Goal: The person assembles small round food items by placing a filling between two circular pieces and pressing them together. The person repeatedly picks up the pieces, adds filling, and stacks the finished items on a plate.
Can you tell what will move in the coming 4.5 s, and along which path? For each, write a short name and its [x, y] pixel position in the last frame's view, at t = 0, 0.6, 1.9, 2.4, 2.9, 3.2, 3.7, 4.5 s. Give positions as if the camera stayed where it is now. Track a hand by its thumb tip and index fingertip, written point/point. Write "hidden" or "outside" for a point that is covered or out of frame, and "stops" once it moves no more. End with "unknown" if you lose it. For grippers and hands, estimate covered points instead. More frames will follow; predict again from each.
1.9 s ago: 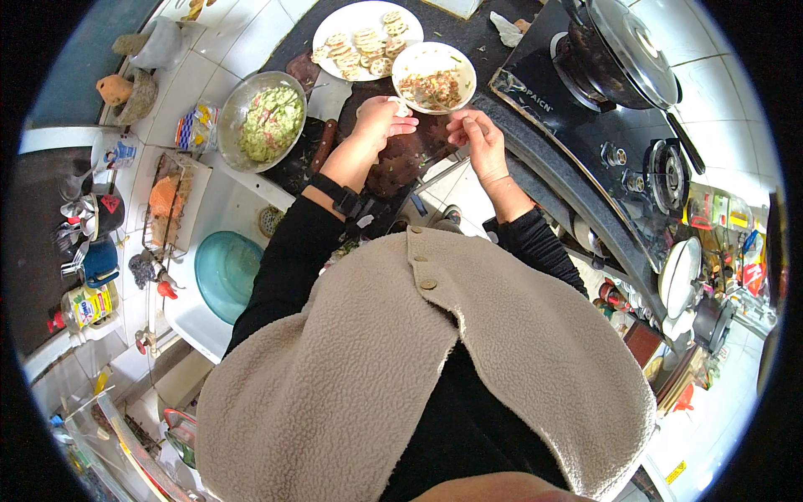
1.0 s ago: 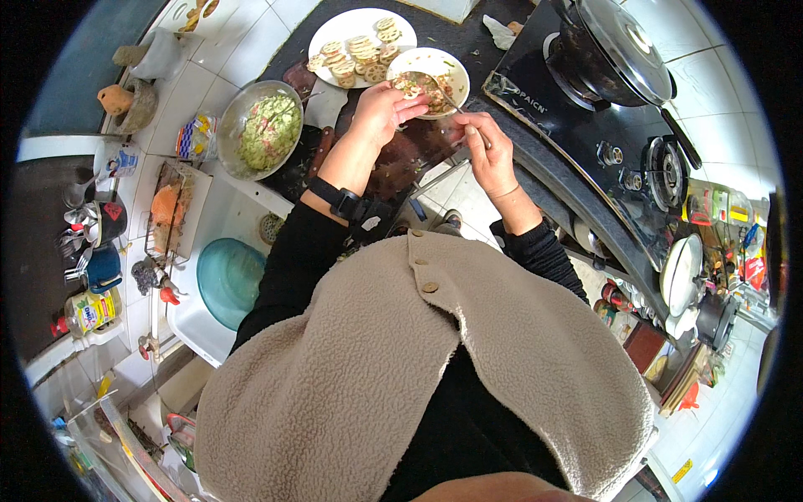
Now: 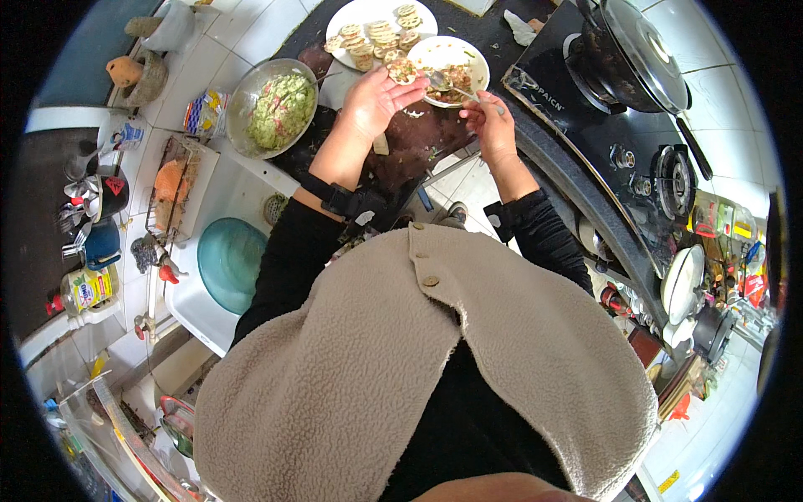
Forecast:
lotus root slice: [401, 72] [345, 84] [391, 96] [399, 78] hidden hidden hidden hidden
lotus root slice: hidden [383, 105] [394, 92] [400, 75] hidden hidden hidden hidden
lotus root slice: [380, 143] [380, 143] [380, 143] [380, 143] [380, 143] [380, 143] [380, 143] [416, 135]
lotus root slice: [379, 138] [379, 138] [379, 138] [379, 138] [379, 138] [379, 138] [379, 138] [420, 134]
lotus root slice: [381, 148] [381, 148] [381, 148] [381, 148] [381, 148] [381, 148] [381, 148] [412, 137]
lotus root slice: [381, 152] [381, 152] [381, 152] [381, 152] [381, 152] [381, 152] [381, 152] [410, 138]
left hand: [383, 64]/[408, 65] [328, 85]/[348, 74] [378, 92]/[387, 88] [396, 71]/[399, 68] [372, 7]/[365, 13] [368, 12]/[361, 12] [397, 107]/[388, 101] [417, 148]/[413, 126]
right hand: [484, 99]/[478, 95] [392, 107]/[386, 96] [392, 107]/[406, 87] [421, 115]/[438, 79] [480, 161]/[481, 137] [494, 167]/[495, 148] [463, 138]/[463, 134] [421, 145]/[412, 132]

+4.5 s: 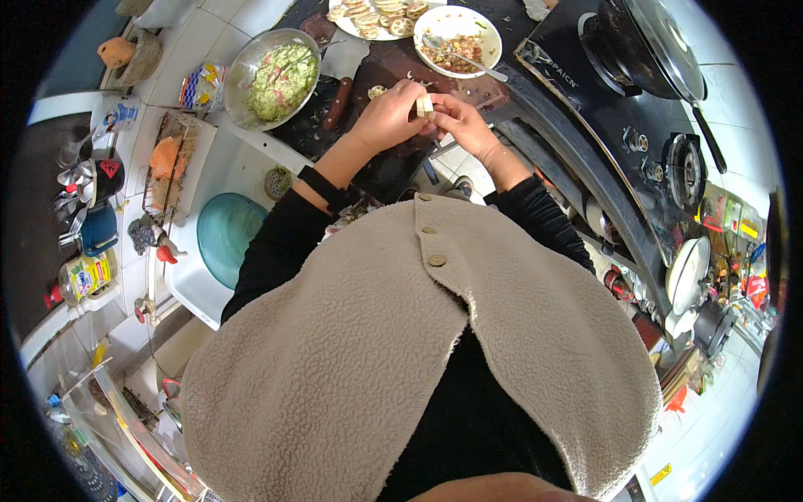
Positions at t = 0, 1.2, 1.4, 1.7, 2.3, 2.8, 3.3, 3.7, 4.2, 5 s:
metal spoon: [467, 59] [467, 59] [467, 59] [467, 59] [463, 50] [443, 69] [478, 59] [511, 57] [508, 82] [476, 64]
lotus root slice: [424, 105] [434, 103] [424, 100] [416, 87] [423, 75] [414, 57] [439, 40] [460, 47] [448, 52] [425, 51]
lotus root slice: [420, 107] hidden hidden hidden hidden [403, 97] stops
lotus root slice: [418, 108] hidden hidden hidden hidden [396, 116] stops
left hand: [425, 119]/[422, 96] [431, 104]/[435, 91] [420, 94]/[426, 87] [407, 78]/[416, 74] [415, 69]/[419, 67] [411, 48]/[411, 48] [428, 34]/[428, 31] [447, 44]/[452, 37] [439, 47]/[444, 48] [411, 48]/[423, 47]
right hand: [429, 115]/[419, 102] [436, 115]/[432, 98] [437, 115]/[443, 95] [469, 98]/[482, 88] [477, 62]/[473, 55] [463, 83]/[461, 79] [489, 93]/[486, 88] [523, 99]/[517, 90] [536, 117]/[524, 111] [504, 77]/[494, 74]

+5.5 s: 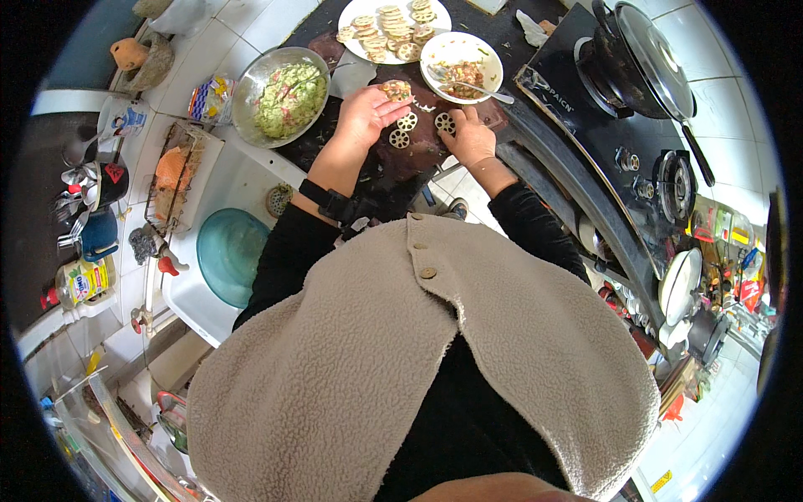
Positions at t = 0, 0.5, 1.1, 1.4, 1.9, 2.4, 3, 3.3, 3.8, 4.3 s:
lotus root slice: [397, 90] [420, 108] [425, 107] [367, 15] hidden hidden hidden hidden hidden hidden
lotus root slice: [445, 123] [422, 105] [427, 103] [368, 12] hidden hidden hidden hidden hidden hidden
lotus root slice: [406, 120] [406, 120] [406, 120] [406, 120] [406, 120] [406, 120] [413, 118] [416, 116] [422, 114] [430, 102]
left hand: [383, 92]/[395, 88] [411, 102]/[415, 100] [420, 99]/[418, 95] [370, 15]/[366, 10] [356, 8]/[352, 15] [389, 21]/[388, 12] [410, 119]/[410, 112] [410, 116]/[415, 106] [418, 107]/[415, 106] [428, 99]/[423, 94]
right hand: [444, 134]/[454, 114] [422, 121]/[431, 94] [428, 120]/[438, 89] [456, 136]/[465, 103] [492, 165]/[494, 142] [433, 146]/[430, 131] [475, 120]/[481, 113] [495, 85]/[497, 76] [491, 103]/[489, 97] [483, 109]/[479, 105]

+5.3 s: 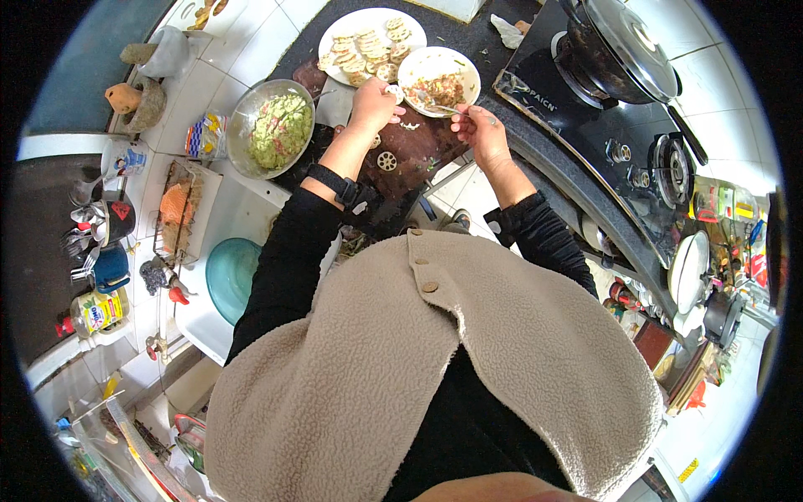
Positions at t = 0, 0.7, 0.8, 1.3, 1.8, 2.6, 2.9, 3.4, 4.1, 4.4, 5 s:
metal spoon: [439, 107] [467, 90] [471, 91] [484, 95] [478, 101] [477, 102] [450, 107] [439, 112] stops
lotus root slice: [394, 94] [409, 81] [417, 85] [431, 84] [434, 88] [423, 82] [392, 77] [353, 102] [386, 129] [397, 125] [424, 96]
lotus root slice: [386, 161] [386, 161] [386, 161] [386, 161] [386, 161] [386, 161] [386, 161] [387, 160] [381, 128] [394, 123] [423, 93]
left hand: [391, 95]/[390, 88] [401, 78]/[403, 76] [410, 81]/[412, 79] [424, 84]/[430, 81] [429, 90]/[437, 81] [419, 85]/[424, 78] [386, 81]/[389, 72] [346, 107]/[354, 96] [379, 127]/[386, 124] [389, 119]/[395, 115] [419, 92]/[420, 88]
right hand: [472, 108]/[459, 108] [495, 100]/[480, 97] [498, 102]/[483, 98] [497, 119]/[491, 107] [503, 114]/[489, 111] [515, 118]/[503, 115] [479, 105]/[469, 105] [400, 165]/[406, 149] [395, 136]/[386, 114] [403, 134]/[397, 111] [456, 117]/[456, 96]

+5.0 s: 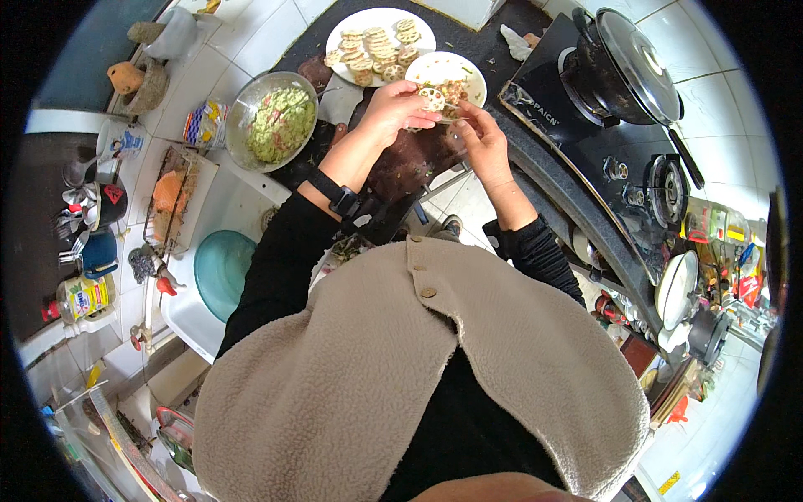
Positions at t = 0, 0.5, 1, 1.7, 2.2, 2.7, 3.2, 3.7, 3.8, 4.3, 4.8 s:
metal spoon: [449, 119] [463, 109] [451, 103] [455, 107] [455, 107] [455, 107] [454, 103] [450, 94] [450, 95] [452, 98] [474, 122]
lotus root slice: [430, 100] [448, 91] [409, 59] hidden hidden hidden hidden hidden hidden hidden hidden
lotus root slice: [430, 98] [451, 88] [410, 55] hidden hidden hidden hidden hidden hidden hidden hidden
lotus root slice: [373, 140] [373, 140] [373, 140] [373, 140] [373, 140] [373, 140] [373, 140] [373, 140] [373, 140] [389, 132] [406, 130]
lotus root slice: hidden hidden hidden hidden hidden [388, 136] [381, 122] [380, 113] [392, 119] stops
left hand: [425, 96]/[426, 92] [442, 85]/[447, 84] [405, 55]/[402, 50] [364, 22]/[360, 26] [391, 100]/[389, 97] [389, 137]/[389, 132] [377, 121]/[377, 121] [376, 116]/[378, 114] [375, 133]/[379, 122] [386, 129]/[389, 122] [399, 125]/[397, 122]
right hand: [460, 124]/[462, 103] [470, 96]/[470, 91] [471, 90]/[469, 82] [515, 150]/[512, 138] [455, 155]/[447, 159] [448, 150]/[441, 146] [476, 115]/[479, 107] [459, 98]/[457, 92] [462, 100]/[459, 94] [457, 106]/[459, 98] [482, 133]/[478, 125]

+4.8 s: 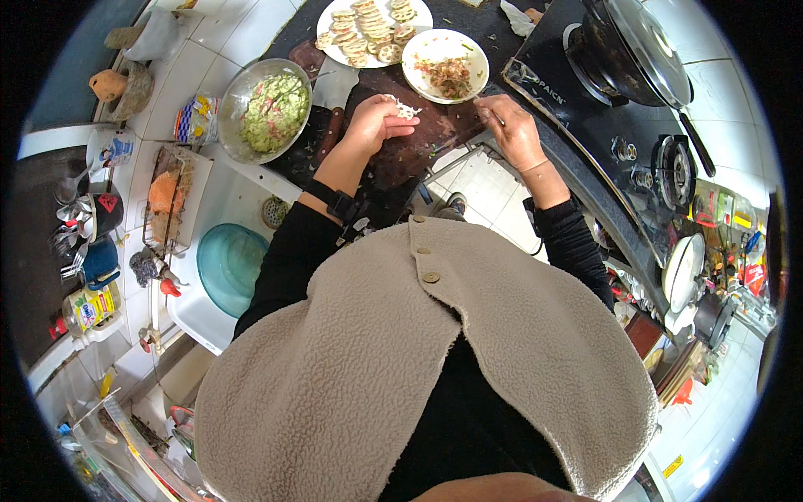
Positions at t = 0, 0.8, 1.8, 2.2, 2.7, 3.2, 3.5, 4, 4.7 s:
metal spoon: [477, 102] [469, 99] [496, 90] [493, 90] [485, 95] [466, 87] stops
lotus root slice: [405, 112] [425, 105] [429, 68] [441, 77] [441, 73] [382, 74] [349, 96] [351, 120] [385, 119]
left hand: [398, 107]/[396, 103] [419, 99]/[417, 97] [427, 73]/[429, 73] [435, 76]/[439, 76] [431, 72]/[441, 68] [374, 71]/[381, 67] [343, 92]/[351, 87] [349, 118]/[356, 110] [383, 110]/[387, 109]
right hand: [486, 113]/[481, 104] [485, 106]/[478, 103] [528, 93]/[511, 90] [522, 108]/[507, 103] [504, 127]/[498, 115] [489, 89]/[484, 91] [455, 124]/[453, 121] [398, 102]/[401, 94] [406, 115]/[410, 108]

